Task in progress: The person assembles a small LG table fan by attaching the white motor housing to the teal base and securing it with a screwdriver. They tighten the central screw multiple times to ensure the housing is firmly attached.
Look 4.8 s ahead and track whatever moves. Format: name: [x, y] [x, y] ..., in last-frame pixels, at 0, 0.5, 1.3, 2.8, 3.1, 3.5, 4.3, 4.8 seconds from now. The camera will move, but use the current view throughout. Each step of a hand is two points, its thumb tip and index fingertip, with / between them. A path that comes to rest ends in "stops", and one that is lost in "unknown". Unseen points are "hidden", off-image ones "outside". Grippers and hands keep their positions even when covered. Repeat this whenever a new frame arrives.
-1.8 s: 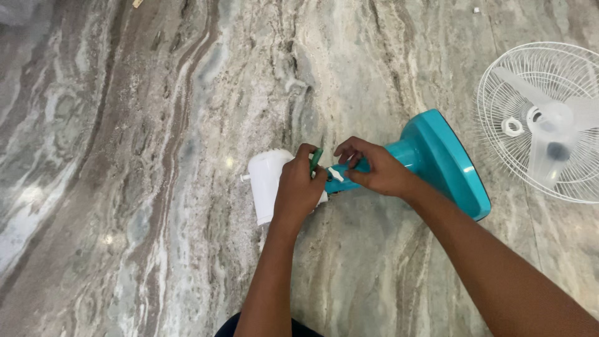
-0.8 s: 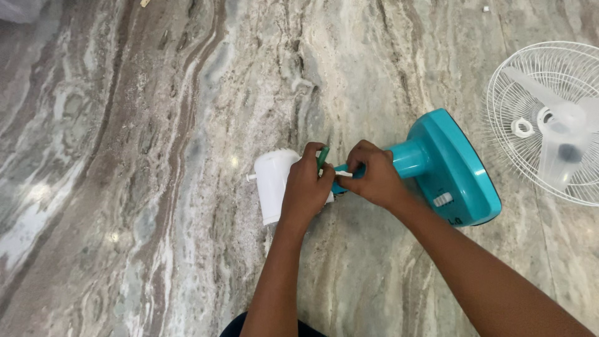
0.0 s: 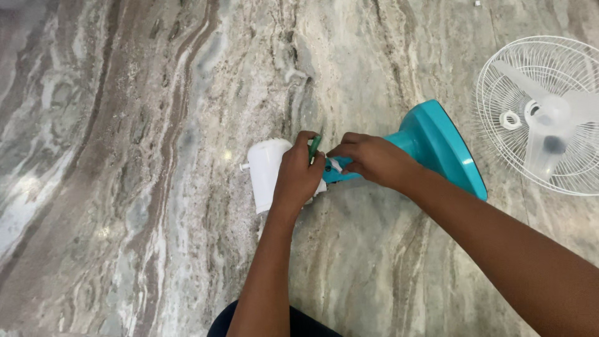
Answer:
teal table fan body with white motor housing: [358, 166] [358, 166] [357, 167] [360, 168] [359, 169] [360, 168] [394, 143] [394, 143]
green screwdriver: [314, 149] [314, 146] [313, 146] [314, 148] [313, 148] [313, 146] [411, 163] [490, 176]
left hand: [321, 154]/[316, 138] [318, 154]/[315, 137] [318, 154]/[315, 137] [319, 155]/[315, 138] [318, 153]/[314, 137] [318, 152]/[314, 137] [429, 184]/[424, 170] [449, 293]/[441, 268]
right hand: [346, 171]/[329, 158] [345, 164]/[348, 162] [348, 169]/[346, 163] [347, 174]/[345, 163] [343, 174]/[342, 161] [344, 172]/[341, 160] [410, 221]/[407, 193] [468, 192]/[460, 185]

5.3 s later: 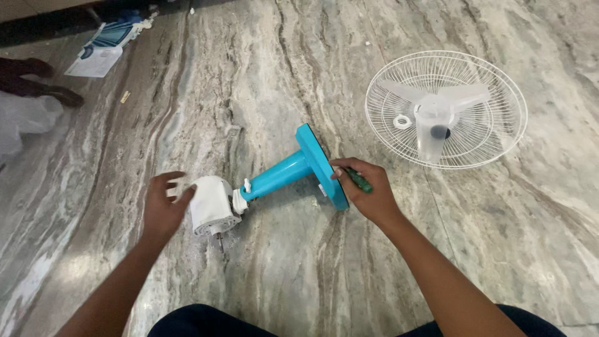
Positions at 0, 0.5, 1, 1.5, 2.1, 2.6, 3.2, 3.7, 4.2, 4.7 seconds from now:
teal table fan body with white motor housing: [271, 180] [268, 177] [254, 165] [267, 160] [289, 169] [293, 170] stops
green screwdriver: [356, 178] [342, 182] [347, 194] [325, 196] [336, 183] [371, 161] [424, 170] [341, 202] [333, 216] [338, 212]
left hand: [193, 193]/[180, 180] [212, 197]/[205, 207] [190, 141]/[155, 129] [245, 106]/[175, 62] [305, 93]/[256, 69] [299, 93]/[256, 61] [297, 91]/[249, 59] [298, 93]/[267, 68] [302, 92]/[266, 57] [302, 93]/[268, 62]
right hand: [337, 174]/[331, 164] [318, 189]/[335, 157] [324, 192]/[330, 188] [313, 196]/[323, 179] [304, 184]/[327, 142] [345, 153]/[348, 131] [405, 156]/[396, 156] [314, 187]/[312, 165] [305, 205]/[295, 182] [307, 213]/[304, 180]

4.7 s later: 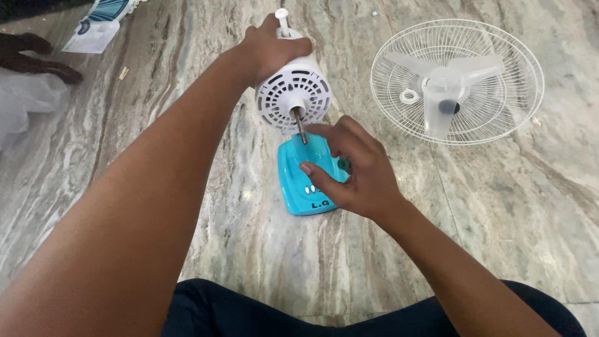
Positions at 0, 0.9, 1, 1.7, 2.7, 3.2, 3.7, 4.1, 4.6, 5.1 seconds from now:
teal table fan body with white motor housing: [300, 139] [301, 138] [300, 137] [300, 137] [305, 128] [302, 127] stops
green screwdriver: [343, 165] [327, 124] [327, 124] [323, 120] [318, 108] [316, 109] [315, 113] [316, 110] [314, 114] [315, 116]
left hand: [308, 51]/[274, 22] [308, 51]/[269, 19] [307, 50]/[267, 19] [302, 50]/[264, 28] [291, 137]/[274, 66] [296, 134]/[298, 61] [294, 130]/[298, 57] [293, 137]/[294, 56] [294, 131]/[299, 58] [295, 128]/[298, 58]
right hand: [311, 166]/[309, 132] [322, 138]/[323, 112] [322, 138]/[322, 112] [322, 133]/[321, 107] [321, 134]/[317, 110] [317, 131]/[316, 109] [317, 134]/[316, 113] [318, 133]/[317, 111] [314, 130]/[319, 107] [306, 125]/[320, 104]

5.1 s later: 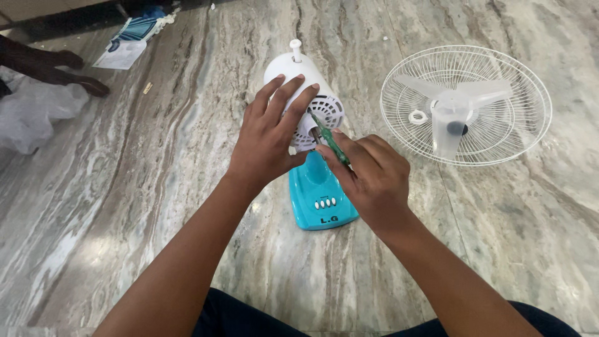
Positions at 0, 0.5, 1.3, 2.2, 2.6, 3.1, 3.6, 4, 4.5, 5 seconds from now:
teal table fan body with white motor housing: [314, 154] [315, 152] [318, 141] [311, 144] [314, 142] [317, 140] [314, 145] [306, 160] [308, 152] [307, 163]
green screwdriver: [330, 142] [338, 150] [410, 175] [408, 154] [391, 143] [384, 135] [381, 133] [366, 138] [349, 148] [363, 138]
small metal screw: hidden hidden hidden hidden [358, 137] [344, 131] [337, 124] [318, 130] [306, 135] [318, 125]
left hand: [309, 150]/[315, 88] [305, 152]/[317, 88] [310, 146]/[324, 87] [312, 148]/[323, 82] [313, 150]/[321, 80] [304, 140]/[276, 71] [324, 143]/[320, 126] [317, 164]/[309, 145] [295, 131]/[272, 64] [307, 173]/[298, 123]
right hand: [321, 149]/[335, 131] [342, 165]/[358, 161] [405, 183]/[406, 173] [391, 154]/[395, 151] [365, 137]/[363, 132] [349, 136]/[349, 128] [339, 132]/[339, 122] [324, 142]/[322, 129] [314, 146]/[310, 131] [321, 133]/[320, 120]

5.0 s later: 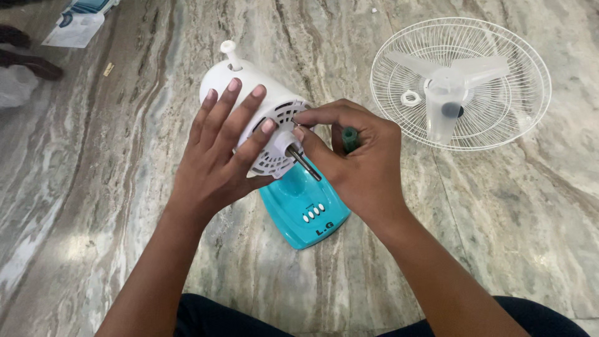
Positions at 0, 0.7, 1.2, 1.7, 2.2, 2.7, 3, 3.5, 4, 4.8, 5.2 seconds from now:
teal table fan body with white motor housing: [284, 171] [282, 171] [285, 167] [280, 164] [274, 164] [273, 164] [270, 165] [266, 170] [266, 180] stops
green screwdriver: [350, 139] [334, 150] [334, 152] [331, 149] [329, 145] [332, 137] [330, 136] [339, 135] [329, 169] [324, 168] [322, 168]
small metal screw: [296, 125] [283, 138] [286, 136] [280, 130] [278, 129] hidden hidden hidden [275, 140] [272, 136] [269, 136]
left hand: [286, 177]/[270, 122] [283, 172]/[258, 112] [289, 167]/[267, 113] [289, 163]/[267, 111] [290, 163]/[266, 112] [290, 167]/[267, 113] [286, 165]/[266, 111] [282, 171]/[264, 113] [282, 170]/[257, 114] stops
right hand: [299, 134]/[298, 119] [290, 148]/[286, 136] [290, 145]/[290, 127] [288, 144]/[287, 128] [285, 142]/[283, 126] [283, 137]/[297, 130] [281, 136]/[295, 136] [340, 101]/[324, 98] [330, 182]/[337, 164] [326, 182]/[330, 164] [326, 181]/[330, 164]

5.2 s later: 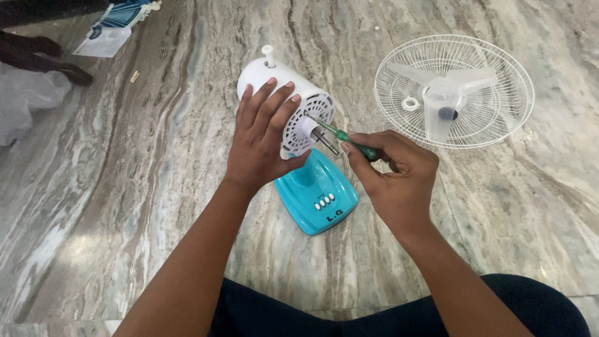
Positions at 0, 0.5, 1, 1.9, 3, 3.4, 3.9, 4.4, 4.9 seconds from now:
green screwdriver: [345, 139] [345, 139] [344, 138] [341, 138] [336, 146] [325, 133] [326, 129] [325, 131] [338, 135]
left hand: [308, 151]/[296, 99] [310, 151]/[297, 101] [310, 151]/[301, 101] [310, 152]/[297, 100] [294, 45]/[266, 14] [299, 66]/[294, 58] [300, 68]/[292, 58] [302, 65]/[291, 56] [301, 62]/[290, 55]
right hand: [348, 149]/[351, 134] [349, 148]/[353, 133] [345, 146]/[347, 135] [343, 147]/[345, 130] [331, 149]/[340, 140] [327, 146]/[334, 137] [333, 132]/[330, 144] [328, 135]/[335, 146] [331, 139]/[341, 135]

